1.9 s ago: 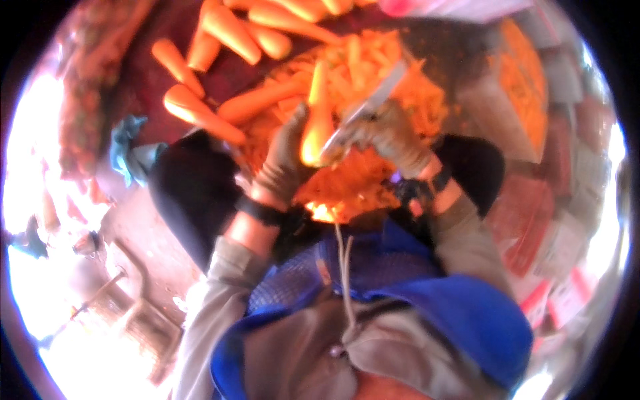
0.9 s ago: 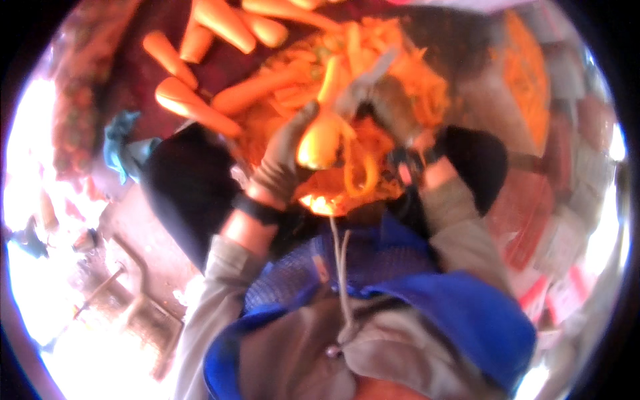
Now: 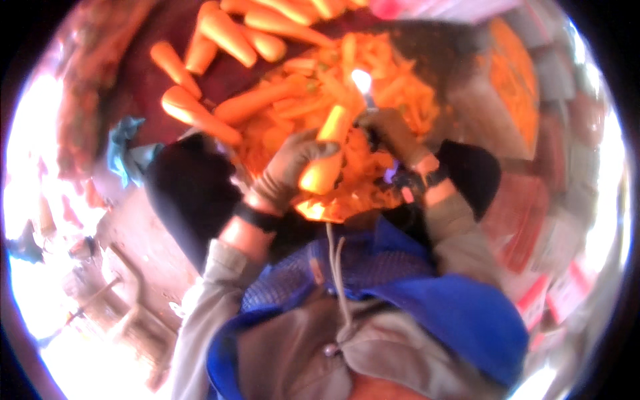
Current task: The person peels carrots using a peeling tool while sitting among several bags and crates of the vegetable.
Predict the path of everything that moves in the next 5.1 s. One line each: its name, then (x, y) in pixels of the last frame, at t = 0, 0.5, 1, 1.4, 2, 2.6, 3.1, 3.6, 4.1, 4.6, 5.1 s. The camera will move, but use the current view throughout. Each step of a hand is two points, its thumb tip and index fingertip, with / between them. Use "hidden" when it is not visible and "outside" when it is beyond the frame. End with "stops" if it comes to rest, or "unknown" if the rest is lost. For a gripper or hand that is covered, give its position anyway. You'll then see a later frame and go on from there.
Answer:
orange carrot: (329, 146) (309, 109) (307, 132) (320, 139) (321, 149) (314, 146) (321, 149) (323, 144) (320, 147) (327, 159) (298, 120)
metal peeler knife: (368, 98) (361, 108) (373, 103) (383, 104) (384, 86) (340, 139) (350, 116) (349, 142) (358, 109) (368, 108) (350, 118)
left hand: (335, 139)/(346, 138) (331, 134)/(326, 105) (319, 130)/(326, 128) (338, 147)/(340, 141) (337, 160)/(340, 163) (331, 146)/(334, 149) (336, 164)/(341, 142) (338, 163)/(327, 138) (337, 181)/(338, 141) (324, 133)/(345, 158) (285, 109)/(307, 108)
right hand: (361, 121)/(358, 127) (357, 104)/(346, 123) (359, 111)/(351, 121) (360, 105)/(351, 104) (366, 90)/(366, 93) (343, 142)/(343, 136) (343, 121)/(343, 127) (352, 144)/(351, 140) (351, 131)/(346, 134) (347, 139)/(336, 120) (334, 129)/(337, 146)

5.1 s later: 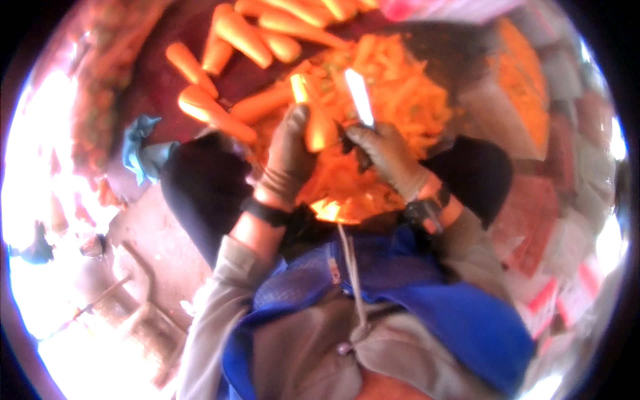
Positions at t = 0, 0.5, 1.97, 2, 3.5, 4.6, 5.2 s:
orange carrot: (315, 118) (319, 130) (461, 27) (473, 23) hidden hidden hidden
orange carrot: (214, 113) (214, 113) (214, 113) (214, 113) (213, 119) (322, 105) (338, 129)
metal peeler knife: (365, 117) (335, 148) (488, 35) (499, 32) (392, 68) (377, 88) (395, 49)
left hand: (303, 107)/(324, 107) (300, 112)/(328, 116) (325, 124)/(332, 123) (323, 121)/(331, 121) (219, 107)/(225, 93) (305, 92)/(333, 88) (324, 107)/(350, 112)
right hand: (350, 128)/(353, 144) (343, 149)/(342, 142) (479, 30)/(460, 30) (486, 21)/(469, 18) (392, 49)/(373, 75) (355, 105)/(349, 107) (372, 53)/(370, 59)

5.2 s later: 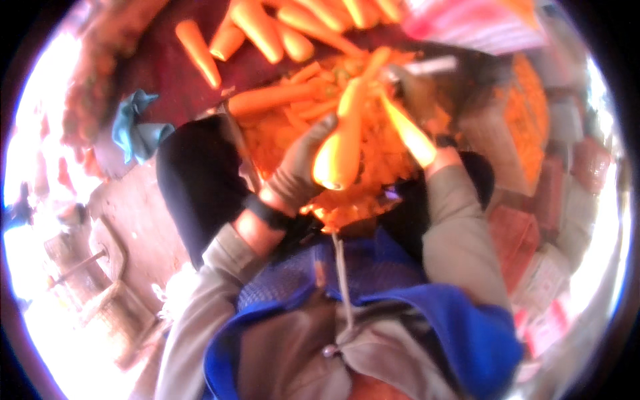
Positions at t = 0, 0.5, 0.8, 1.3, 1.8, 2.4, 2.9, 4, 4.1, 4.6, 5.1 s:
orange carrot: (341, 140) (335, 138) (338, 132) (347, 145) (350, 148) (343, 120) (343, 123) (352, 137) (353, 139) (355, 139) (349, 137)
metal peeler knife: (412, 69) (424, 67) (383, 85) (407, 68) (425, 70) (403, 101) (392, 120) (394, 95) (426, 78) stops
left hand: (331, 115)/(355, 124) (322, 113)/(350, 124) (331, 113)/(355, 120) (338, 117)/(363, 130) (340, 120)/(362, 137) (329, 102)/(360, 114) (334, 103)/(363, 117) (340, 113)/(367, 129) (341, 114)/(368, 130) (342, 117)/(365, 134) (336, 113)/(363, 130)
right hand: (388, 69)/(384, 74) (403, 65)/(398, 74) (366, 99)/(366, 104) (379, 95)/(380, 95) (404, 70)/(399, 75) (386, 104)/(378, 103) (378, 113)/(371, 123) (375, 114)/(379, 113) (397, 97)/(400, 97) (400, 83)/(396, 88) (397, 91)/(392, 85)

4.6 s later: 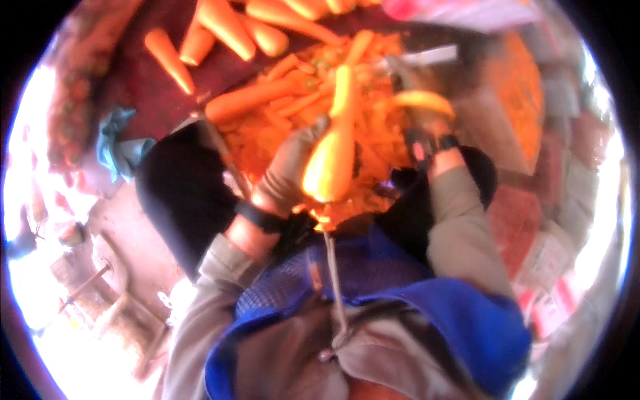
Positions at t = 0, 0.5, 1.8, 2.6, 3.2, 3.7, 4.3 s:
orange carrot: (333, 140) (328, 139) (327, 159) (339, 147) (357, 175) (338, 127) (312, 136)
metal peeler knife: (410, 60) (407, 61) (383, 101) (378, 134) (397, 114) (433, 143) (399, 155)
left hand: (320, 115)/(348, 129) (313, 110)/(346, 124) (314, 122)/(354, 139) (341, 180)/(328, 158) (349, 203)/(347, 170) (327, 175)/(311, 148) (342, 174)/(320, 123)
right hand: (382, 69)/(378, 74) (380, 78)/(374, 71) (354, 110)/(354, 116) (381, 141)/(377, 137) (381, 129)/(369, 138) (402, 158)/(377, 143) (386, 167)/(370, 158)

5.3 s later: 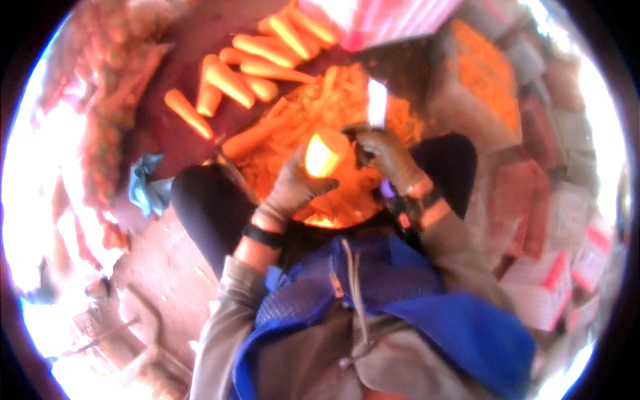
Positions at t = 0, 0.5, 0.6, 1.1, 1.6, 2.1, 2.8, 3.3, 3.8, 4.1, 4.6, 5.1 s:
orange carrot: (325, 155) (326, 148) (322, 159) (313, 161) (331, 186) (309, 179) (309, 174) (325, 181) (336, 187) (327, 190) (301, 138) (314, 147)
metal peeler knife: (376, 120) (357, 105) (354, 104) (326, 168) (333, 147) (339, 125) (343, 141) (360, 128) (354, 136) (350, 141) (339, 140) (325, 162)
left hand: (338, 180)/(322, 143) (339, 178)/(333, 156) (338, 177)/(334, 163) (325, 205)/(334, 186) (327, 205)/(328, 197) (316, 195)/(316, 192) (320, 192)/(321, 179) (329, 204)/(331, 189) (335, 212)/(338, 188) (328, 190)/(336, 185) (301, 147)/(312, 134) (320, 169)/(323, 158)
right hand: (355, 136)/(343, 135) (334, 123)/(333, 127) (337, 117)/(338, 125) (333, 172)/(336, 169) (346, 156)/(350, 154) (329, 139)/(325, 140) (348, 146)/(349, 143) (361, 142)/(355, 139) (355, 147)/(356, 144) (351, 154)/(349, 161) (330, 155)/(329, 162) (334, 164)/(334, 160)

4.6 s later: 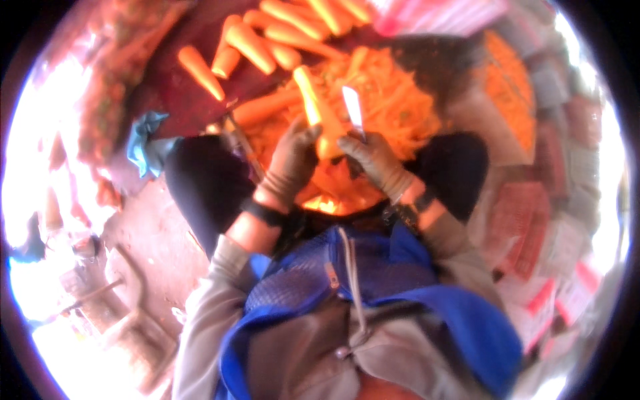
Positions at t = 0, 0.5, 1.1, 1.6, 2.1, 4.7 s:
orange carrot: (319, 116) (330, 128) (321, 143) (321, 140) (320, 156) hidden
metal peeler knife: (357, 124) (338, 144) (361, 117) (330, 156) hidden (450, 39)
left hand: (317, 126)/(330, 113) (334, 152)/(338, 140) (327, 174)/(326, 149) (329, 168)/(331, 155) (321, 189)/(320, 170) (331, 139)/(331, 134)
right hand: (346, 138)/(343, 146) (348, 148)/(348, 144) (361, 118)/(360, 121) (336, 159)/(338, 159) (341, 137)/(342, 139) (445, 33)/(432, 32)

